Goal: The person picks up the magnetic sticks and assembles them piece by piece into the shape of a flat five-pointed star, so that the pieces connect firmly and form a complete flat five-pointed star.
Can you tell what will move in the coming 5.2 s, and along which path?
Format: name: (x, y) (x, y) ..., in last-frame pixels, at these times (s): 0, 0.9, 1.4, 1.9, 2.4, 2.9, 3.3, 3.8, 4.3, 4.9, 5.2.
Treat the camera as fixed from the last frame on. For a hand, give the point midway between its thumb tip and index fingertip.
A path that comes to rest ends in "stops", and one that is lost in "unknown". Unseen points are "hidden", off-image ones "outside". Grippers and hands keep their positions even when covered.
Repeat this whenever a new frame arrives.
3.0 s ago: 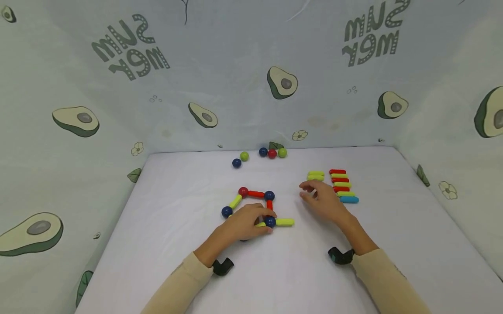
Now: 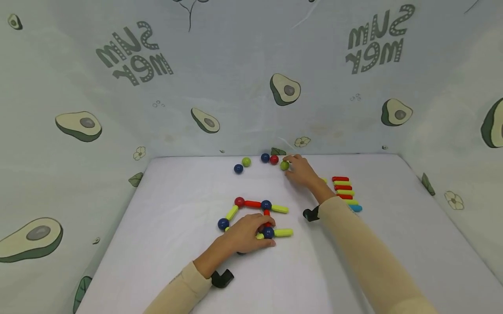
yellow-green magnetic stick: (280, 209) (281, 209) (280, 208) (278, 208) (280, 208) (280, 209) (279, 210) (278, 211) (281, 225) (272, 239) (265, 246)
green magnetic ball: (284, 166) (301, 204) (294, 209) (292, 211) (294, 210) (294, 211) (291, 215) (291, 219) (289, 240) (273, 257) (256, 261)
light blue magnetic stick: (355, 208) (355, 208) (355, 208) (355, 208) (355, 208) (355, 208) (355, 208) (355, 208) (350, 209) (353, 212) (332, 217)
left hand: (285, 238) (291, 236) (290, 235) (290, 235) (290, 235) (291, 235) (288, 230) (283, 217) (281, 225) (274, 233) (273, 236)
right hand: (294, 167) (310, 207) (302, 211) (300, 212) (303, 211) (301, 212) (301, 217) (306, 214) (348, 207) (363, 214) (343, 220)

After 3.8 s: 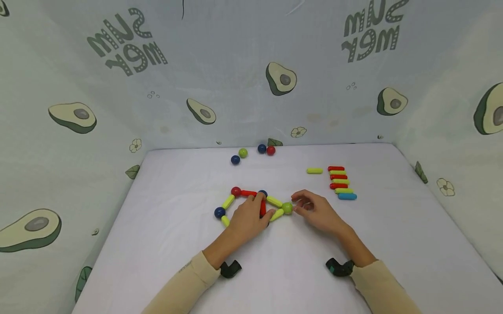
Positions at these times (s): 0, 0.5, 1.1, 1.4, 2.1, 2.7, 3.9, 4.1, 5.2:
yellow-green magnetic stick: (274, 201) (278, 215) (269, 228) (261, 235) (261, 235) (262, 236) (263, 239) (262, 239) (260, 245)
green magnetic ball: (287, 208) (285, 229) (270, 245) (253, 249) (254, 249) (254, 251) (258, 254) (258, 253) (257, 259)
light blue magnetic stick: (347, 196) (345, 198) (348, 201) (328, 207) (287, 219) (283, 221) (282, 221) (282, 221) (277, 221)
yellow-green magnetic stick: (314, 171) (314, 171) (314, 171) (314, 171) (314, 171) (314, 171) (292, 195) (286, 199) (272, 201)
left hand: (279, 207) (277, 215) (271, 223) (269, 226) (271, 227) (272, 221) (282, 226) stops
right hand: (303, 204) (344, 196) (358, 203) (338, 209) (294, 223) (298, 208) (299, 196) (292, 200) (284, 166)

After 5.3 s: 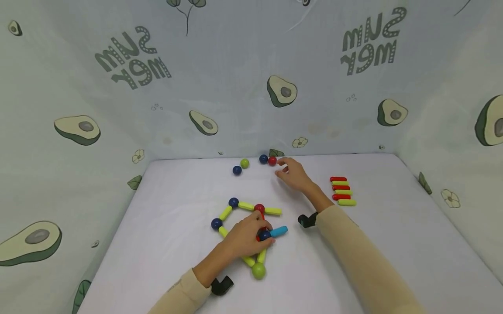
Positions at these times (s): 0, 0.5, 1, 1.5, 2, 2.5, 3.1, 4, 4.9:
magnetic stick and ball star frame: (242, 226) (242, 226) (244, 227) (244, 227) (245, 226) (248, 226) (248, 226) (257, 225) (255, 220)
yellow-green magnetic stick: (262, 256) (262, 257) (263, 259) (263, 259) (262, 259) (262, 257) (261, 258) hidden (226, 229)
green magnetic ball: (259, 270) (259, 271) (260, 273) (260, 272) (259, 271) (257, 271) (257, 271) hidden (217, 229)
light blue magnetic stick: (279, 231) (279, 232) (281, 233) (282, 234) (282, 234) (280, 230) (278, 230) (272, 250) (261, 250)
yellow-green magnetic stick: (273, 211) (275, 212) (276, 213) (276, 212) (277, 212) (277, 214) (276, 216) (284, 241) (272, 242)
red magnetic ball: (272, 160) (277, 170) (291, 190) (293, 214) (290, 213) (289, 219) (290, 222) (289, 257) (268, 259)
yellow-green magnetic stick: (347, 202) (347, 202) (347, 202) (347, 202) (347, 202) (347, 202) (347, 202) (349, 203) (324, 214)
right hand: (286, 168) (283, 170) (298, 192) (303, 215) (298, 216) (298, 221) (298, 224) (360, 207) (330, 218)

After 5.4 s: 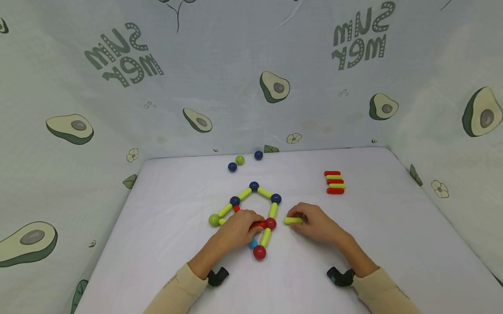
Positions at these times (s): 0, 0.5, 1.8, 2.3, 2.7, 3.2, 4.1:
green magnetic ball: (215, 220) (214, 220) (213, 222) (213, 222) (213, 222) (211, 229) (206, 236)
yellow-green magnetic stick: (294, 220) (285, 224) (286, 226) (285, 226) (285, 226) (283, 224) (279, 221)
red magnetic stick: (336, 191) (336, 191) (333, 200) (307, 203) (291, 204) (284, 202) (276, 200)
right hand: (298, 224) (290, 227) (343, 203) (316, 205) (300, 207) (291, 205) (270, 162)

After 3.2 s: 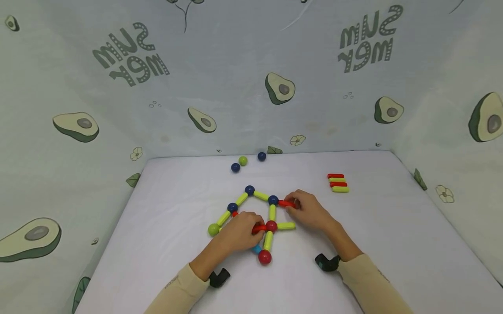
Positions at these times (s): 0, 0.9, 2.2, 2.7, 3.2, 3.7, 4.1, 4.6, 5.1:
light blue magnetic stick: (257, 249) (256, 250) (257, 249) (257, 249) (257, 250) (258, 250) (258, 251) (258, 251) (245, 254)
yellow-green magnetic stick: (268, 242) (268, 241) (268, 243) (269, 244) (268, 245) (268, 245) (269, 246) (268, 247) (255, 253)
red magnetic ball: (265, 257) (267, 258) (266, 256) (267, 257) (267, 256) (266, 257) (267, 256) (266, 258) (248, 263)
yellow-green magnetic stick: (287, 226) (283, 223) (283, 223) (283, 222) (283, 223) (283, 220) (282, 219) (281, 220) (280, 234)
red magnetic stick: (288, 203) (280, 201) (280, 202) (281, 202) (281, 201) (281, 203) (280, 205) (280, 207) (286, 221)
dark blue magnetic ball: (262, 156) (262, 156) (294, 184) (299, 201) (294, 203) (294, 205) (293, 211) (293, 212) (295, 233)
left hand: (273, 232) (271, 233) (285, 226) (291, 226) (290, 226) (291, 223) (290, 222) (287, 218) (284, 227)
right hand: (295, 207) (274, 163) (302, 184) (307, 203) (303, 205) (303, 208) (301, 213) (302, 213) (340, 197)

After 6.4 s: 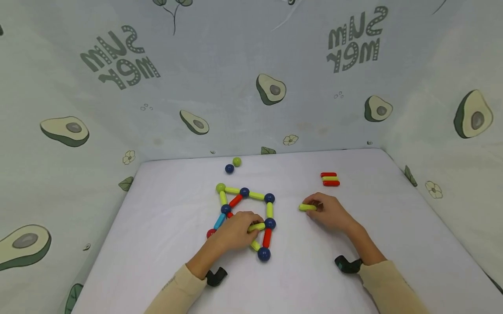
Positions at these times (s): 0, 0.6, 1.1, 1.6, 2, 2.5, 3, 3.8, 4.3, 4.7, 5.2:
yellow-green magnetic stick: (223, 198) (223, 198) (221, 201) (219, 206) (218, 205) (218, 205) (217, 205) (216, 206) (217, 206) (216, 206) (210, 207)
green magnetic ball: (221, 188) (220, 188) (218, 191) (215, 195) (214, 194) (214, 195) (213, 195) (212, 196) (211, 196) (212, 195) (206, 197)
light blue magnetic stick: (219, 222) (220, 222) (219, 224) (219, 227) (218, 227) (218, 227) (218, 227) (218, 230) (218, 230) (218, 230) (212, 229)
yellow-green magnetic stick: (308, 208) (289, 219) (284, 222) (283, 222) (283, 222) (283, 221) (283, 221) (282, 219) (282, 219) (279, 219) (276, 219)
red magnetic stick: (331, 183) (331, 183) (331, 183) (331, 184) (330, 193) (298, 196) (281, 199) (276, 198) (276, 199) (273, 199) (269, 198)
left hand: (271, 230) (271, 229) (270, 231) (270, 232) (270, 232) (270, 232) (271, 231) (278, 222) (280, 225) (277, 224) (273, 225)
right hand: (317, 210) (294, 222) (300, 210) (341, 187) (337, 194) (306, 198) (289, 201) (287, 199) (272, 180) (245, 172) (242, 171)

